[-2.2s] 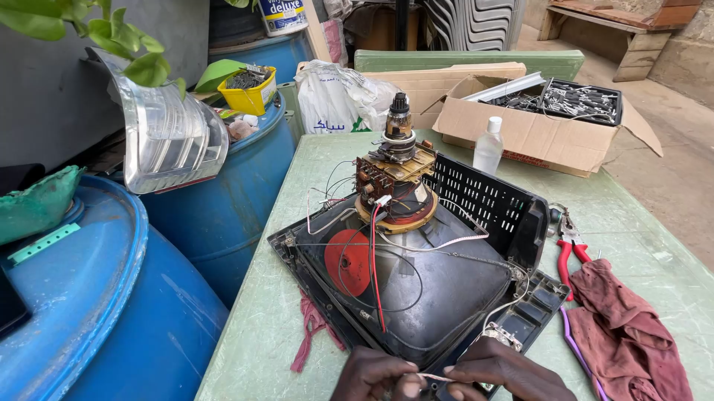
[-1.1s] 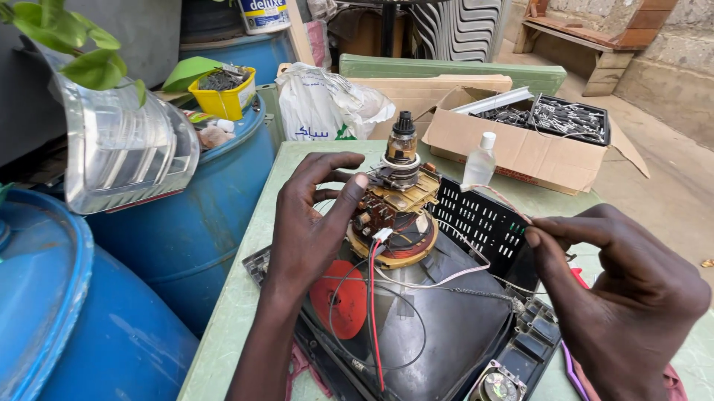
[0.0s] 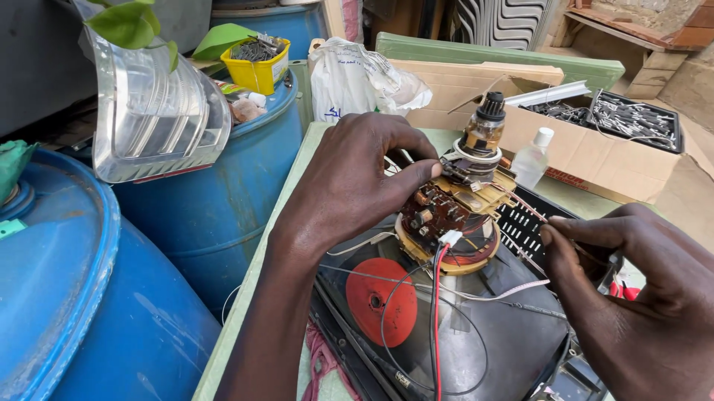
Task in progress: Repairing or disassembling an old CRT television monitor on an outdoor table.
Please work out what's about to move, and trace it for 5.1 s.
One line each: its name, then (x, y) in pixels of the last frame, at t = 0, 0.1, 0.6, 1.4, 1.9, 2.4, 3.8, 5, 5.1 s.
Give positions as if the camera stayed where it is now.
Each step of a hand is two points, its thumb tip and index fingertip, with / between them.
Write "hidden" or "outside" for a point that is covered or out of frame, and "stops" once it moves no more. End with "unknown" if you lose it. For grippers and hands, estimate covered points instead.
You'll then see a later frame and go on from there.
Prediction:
opened CRT television: (446, 290) (446, 290) (446, 290) (446, 290) (446, 290) (446, 290) (446, 290) (458, 310) (461, 315)
thin off-white wire: (524, 205) (523, 204) (497, 198) (478, 190) (491, 187) (469, 192) (499, 186) (514, 210) (514, 210)
left hand: (434, 168)/(427, 158) (432, 168)/(427, 158) (422, 165)/(417, 151) (426, 178)/(444, 152) (408, 165)/(424, 150) (400, 171)/(413, 157) (419, 163)/(432, 150) (348, 399)/(347, 354) outside/(352, 364)
right hand: (546, 237)/(555, 232) (543, 236)/(554, 232) (510, 228)/(526, 219) (504, 223)/(506, 197) (514, 213)/(517, 198) (509, 232)/(497, 202) (523, 205)/(530, 190) (601, 270)/(601, 235) (614, 269)/(620, 230)

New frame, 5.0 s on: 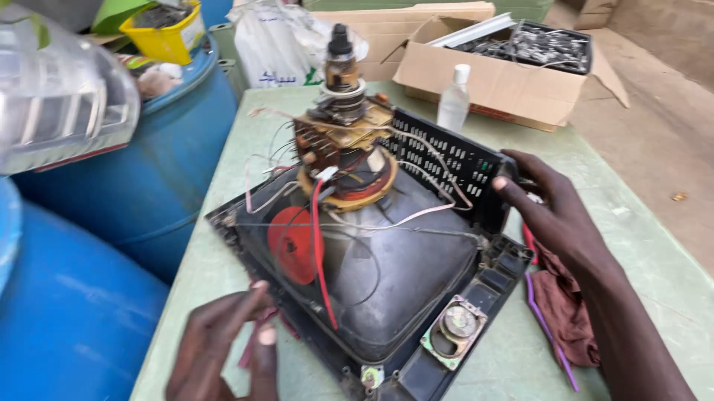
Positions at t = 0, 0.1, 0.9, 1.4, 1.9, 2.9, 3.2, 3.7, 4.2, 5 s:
thin off-white wire: (422, 143) (422, 143) (422, 143) (415, 135) (415, 136) (413, 152) (399, 154) (398, 153) (399, 154) (397, 159)
left hand: (266, 322)/(259, 284) (268, 325)/(258, 289) (254, 189)/(243, 145) (265, 124)/(265, 96) (278, 110)/(286, 95) (342, 87)/(354, 73) (348, 89)/(366, 78) (363, 92)/(377, 67) (334, 88)/(347, 81) (327, 106)/(347, 90)
right hand: (498, 184)/(503, 154) (506, 181)/(516, 146) (488, 191)/(489, 140) (427, 171)/(425, 128) (427, 155)/(420, 144) (431, 166)/(426, 149) (420, 97)/(410, 100) (359, 82)/(363, 85) (365, 101)/(373, 98) (363, 97)/(367, 100)

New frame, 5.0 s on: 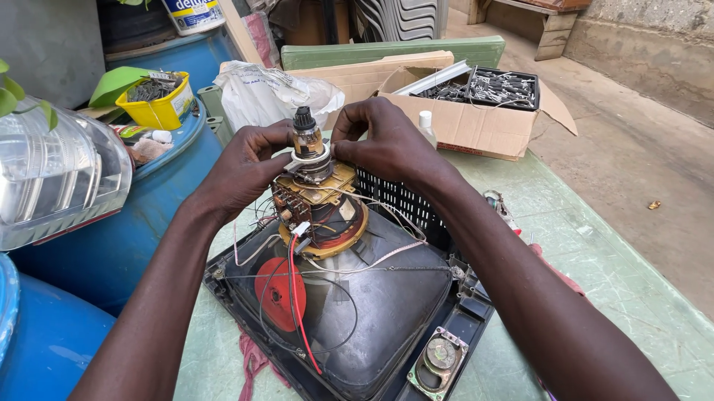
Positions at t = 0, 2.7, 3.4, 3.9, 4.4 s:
opened CRT television: (346, 278) (360, 324) (345, 309) (349, 323) (349, 323)
thin off-white wire: (374, 200) (377, 271) stops
left hand: (305, 161)/(322, 146) (257, 394)/(237, 363) (264, 397)/(237, 366) unknown
right hand: (336, 151)/(340, 153) (491, 350)/(501, 310) (502, 382)/(518, 342) outside/(443, 364) (397, 368)/(390, 329)

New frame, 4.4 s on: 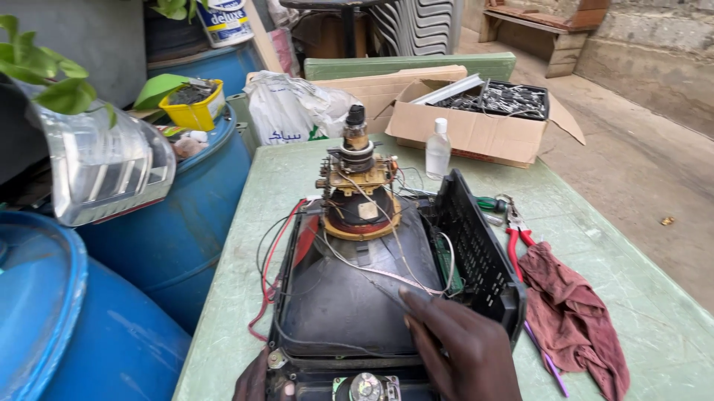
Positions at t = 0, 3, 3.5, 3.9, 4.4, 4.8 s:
opened CRT television: (366, 271) (366, 271) (384, 267) (384, 267) (379, 264) (378, 270)
right hand: (413, 325)/(408, 291) (524, 295)/(538, 260) (494, 322)/(495, 311) (497, 308)/(499, 296) (493, 268)/(495, 259) (486, 246)/(478, 241)

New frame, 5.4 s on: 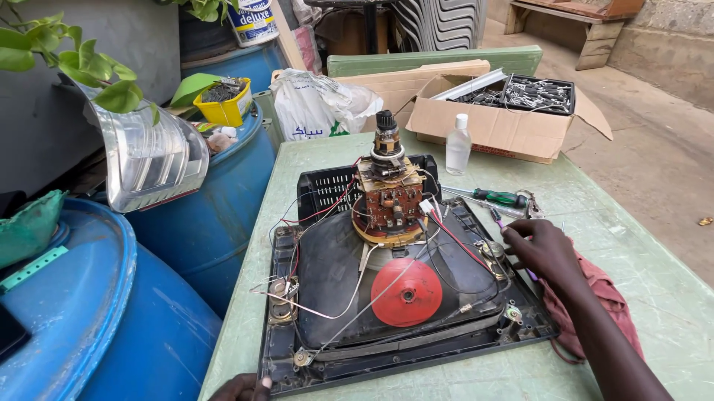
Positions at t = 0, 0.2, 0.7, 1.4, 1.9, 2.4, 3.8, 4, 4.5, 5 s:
thin red wire with white connector: (310, 216) (310, 216) (310, 216) (310, 216) (310, 216) (310, 216) (314, 194) (309, 192) (299, 194) (265, 145)
left hand: (264, 380)/(251, 376) (260, 373)/(239, 358) (321, 372)/(313, 356) (239, 334)/(228, 313) (269, 275)/(275, 263) (269, 291)/(284, 264) (287, 201)/(293, 194) (279, 195)/(284, 188) (268, 184)/(269, 167) (238, 144)/(228, 129)
right hand: (504, 233)/(507, 233) (522, 248)/(518, 242) (531, 332)/(524, 318) (530, 331)/(523, 316) (578, 302)/(570, 290) (531, 329)/(526, 316) (517, 339)/(511, 323) stops

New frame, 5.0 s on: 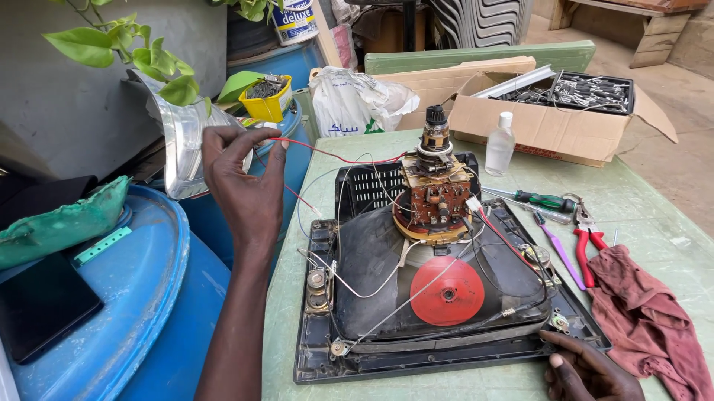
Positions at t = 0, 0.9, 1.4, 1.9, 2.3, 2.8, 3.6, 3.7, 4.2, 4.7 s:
thin red wire with white connector: (312, 148) (302, 183) (291, 202) (347, 282) (363, 303) (387, 303) (335, 204) (307, 217) (369, 133) (408, 117)
left hand: (285, 146)/(276, 132) (265, 170)/(265, 155) (270, 219)/(262, 192) (338, 329)/(341, 290) (357, 351)/(346, 315) (450, 394)/(458, 380) (283, 263)/(279, 253) (257, 237)/(254, 231) (350, 78)/(352, 74) (458, 75)/(464, 71)
right hand: (554, 357)/(547, 336) (551, 353)/(547, 334) (552, 351)/(546, 333) (490, 385)/(482, 348) (461, 393)/(451, 373) (499, 392)/(485, 377) (578, 373)/(559, 337) (596, 379)/(573, 341) (608, 172)/(591, 155) (464, 95)/(468, 88)

